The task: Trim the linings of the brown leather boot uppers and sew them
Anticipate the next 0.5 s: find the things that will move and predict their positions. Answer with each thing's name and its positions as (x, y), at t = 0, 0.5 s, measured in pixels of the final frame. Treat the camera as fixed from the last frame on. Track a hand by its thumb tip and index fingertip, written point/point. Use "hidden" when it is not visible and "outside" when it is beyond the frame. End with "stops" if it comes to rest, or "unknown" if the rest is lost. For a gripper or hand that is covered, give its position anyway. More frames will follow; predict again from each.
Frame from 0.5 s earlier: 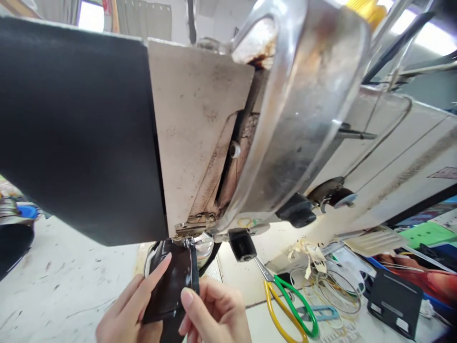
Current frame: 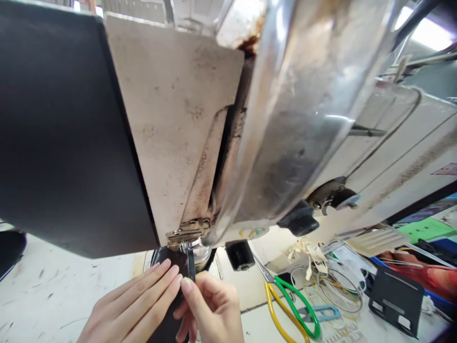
dark brown leather boot upper: (174, 291) (168, 306)
left hand: (159, 320)/(179, 288) (151, 292)/(175, 269)
right hand: (183, 274)/(184, 306) (186, 264)/(179, 285)

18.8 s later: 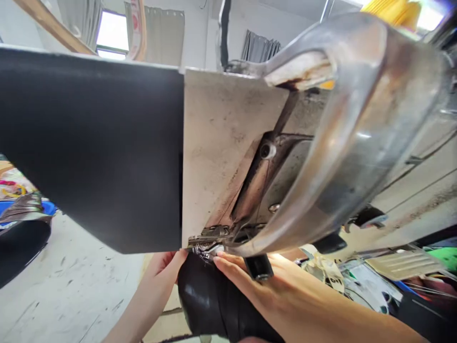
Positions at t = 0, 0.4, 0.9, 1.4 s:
left hand: (192, 246)/(188, 259) (195, 253)/(194, 281) (197, 261)/(188, 279) (197, 254)/(185, 278)
right hand: outside/(208, 261) (246, 325)/(205, 261) (243, 321)/(214, 255) (241, 315)/(213, 269)

